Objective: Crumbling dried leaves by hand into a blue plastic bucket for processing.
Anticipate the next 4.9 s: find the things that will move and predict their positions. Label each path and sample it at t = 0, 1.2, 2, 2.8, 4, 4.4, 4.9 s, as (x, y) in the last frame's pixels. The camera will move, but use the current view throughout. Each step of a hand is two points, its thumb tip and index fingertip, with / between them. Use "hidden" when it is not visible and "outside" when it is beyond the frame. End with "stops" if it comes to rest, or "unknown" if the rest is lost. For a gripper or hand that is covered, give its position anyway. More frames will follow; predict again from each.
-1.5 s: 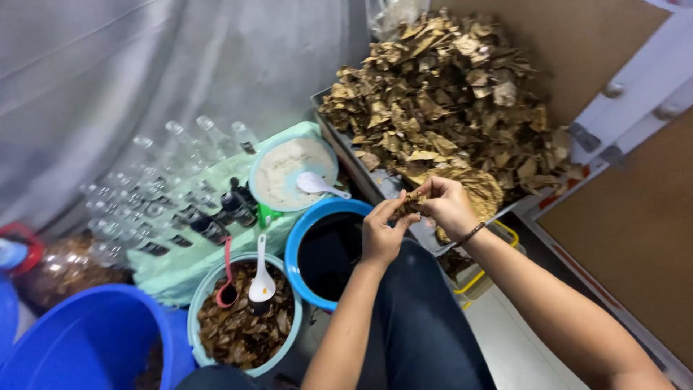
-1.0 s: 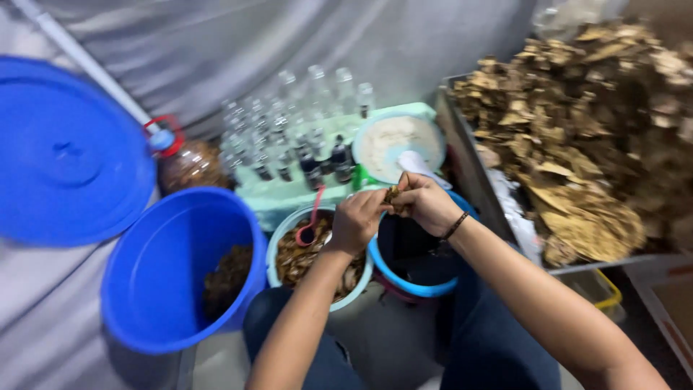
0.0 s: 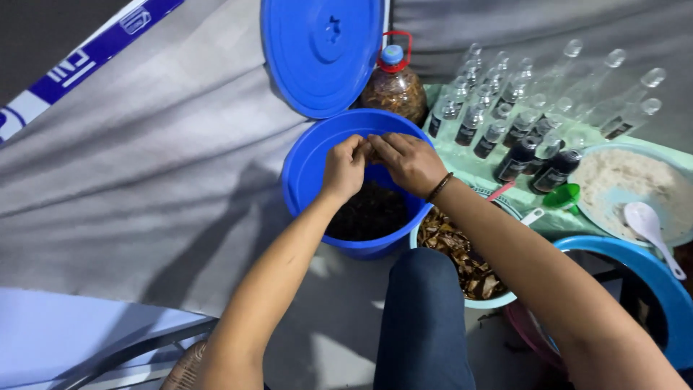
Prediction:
handful of dried leaves: (368, 149) (368, 154) (359, 156) (363, 145) (362, 147) (350, 158) (354, 150)
left hand: (367, 142)/(371, 153) (362, 158)/(369, 138) (356, 146)/(356, 162) (360, 147)/(366, 146) (361, 152)/(362, 145) (350, 155)/(353, 158) (349, 146)/(350, 151)
right hand: (370, 155)/(369, 139) (368, 145)/(368, 161) (363, 158)/(369, 157) (363, 142)/(371, 163) (365, 142)/(374, 159) (353, 165)/(343, 137) (352, 151)/(359, 158)

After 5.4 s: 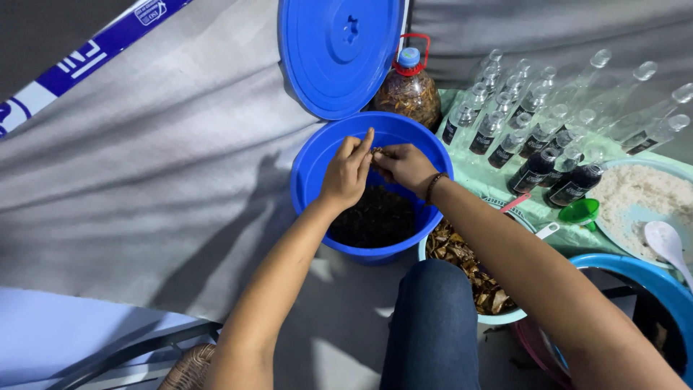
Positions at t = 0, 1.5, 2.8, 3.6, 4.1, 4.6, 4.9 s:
left hand: (366, 152)/(372, 130) (360, 144)/(365, 151) (358, 149)/(362, 158) (355, 157)/(363, 156) (362, 153)/(367, 160) (353, 146)/(360, 149) (361, 150)/(372, 156)
right hand: (374, 154)/(376, 171) (369, 150)/(371, 166) (366, 150)/(371, 159) (364, 160)/(365, 143) (371, 155)/(371, 163) (375, 158)/(371, 131) (376, 152)/(379, 148)

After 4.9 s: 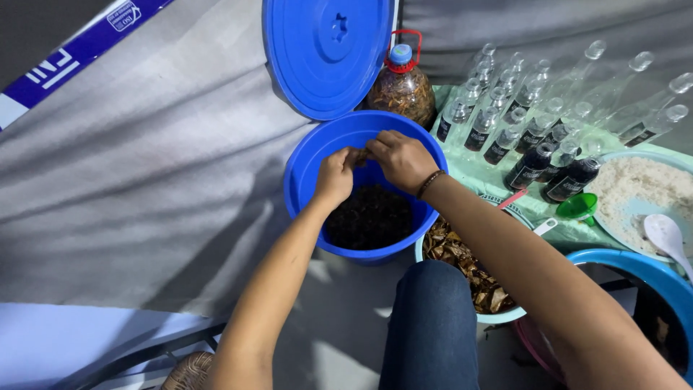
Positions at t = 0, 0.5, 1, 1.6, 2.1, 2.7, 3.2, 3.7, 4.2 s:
left hand: (354, 151)/(365, 156) (352, 150)/(351, 146) (357, 150)/(362, 153) (354, 152)/(356, 154) (352, 151)/(357, 158) (361, 162)/(367, 136) (350, 147)/(339, 130) (371, 166)/(353, 140) (361, 155)/(364, 143)
right hand: (368, 152)/(371, 148) (364, 149)/(365, 149) (364, 148)/(366, 144) (360, 153)/(358, 149) (361, 162)/(367, 162) (366, 147)/(366, 168) (366, 145)/(362, 140) (370, 148)/(366, 153) (369, 160)/(373, 152)

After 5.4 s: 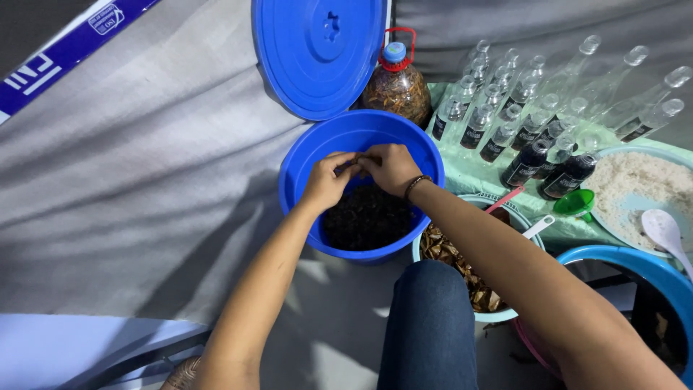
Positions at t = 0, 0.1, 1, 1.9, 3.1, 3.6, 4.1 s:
left hand: (359, 164)/(360, 155) (357, 160)/(360, 146) (352, 158)/(356, 158) (352, 152)/(352, 153) outside unknown
right hand: (360, 159)/(358, 160) (357, 161)/(361, 148) (360, 166)/(358, 151) (369, 162)/(371, 149) outside outside outside

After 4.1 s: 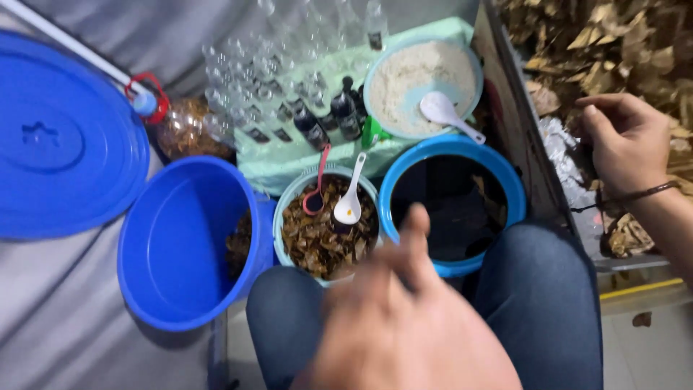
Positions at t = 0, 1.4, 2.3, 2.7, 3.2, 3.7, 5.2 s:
small bunch of dried leaf pieces: hidden hidden (590, 175) (583, 175) (582, 169) (584, 169) (618, 177)
left hand: (531, 301)/(368, 223) (426, 167)/(421, 154) (610, 169)/(607, 166) (603, 174)/(598, 168) (600, 171)/(594, 163) (599, 172)/(594, 161) (625, 171)/(621, 162)
right hand: (589, 104)/(582, 101) (663, 57)/(667, 53) outside outside outside outside (646, 178)/(660, 165)

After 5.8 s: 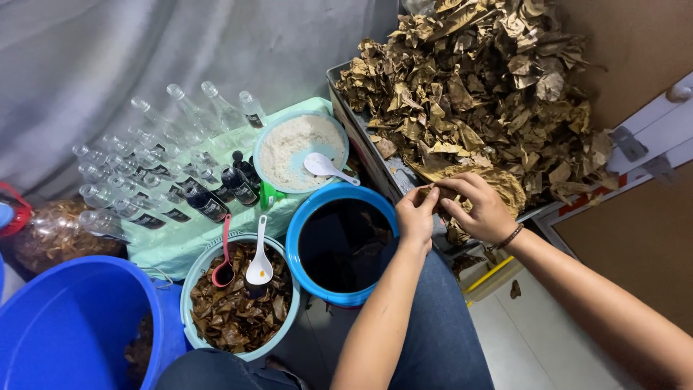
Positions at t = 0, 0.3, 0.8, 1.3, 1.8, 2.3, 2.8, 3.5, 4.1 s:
small bunch of dried leaf pieces: (431, 192) (424, 192) (416, 193) (416, 192) (417, 192) (417, 192) (417, 190) (427, 186) (430, 187)
right hand: (443, 198)/(440, 183) (466, 168)/(466, 161) (495, 149)/(503, 126) (501, 136)/(504, 132) (510, 144)/(506, 134) (502, 150)/(498, 141) (493, 164)/(499, 148) (444, 185)/(451, 184) (443, 194)/(440, 197)

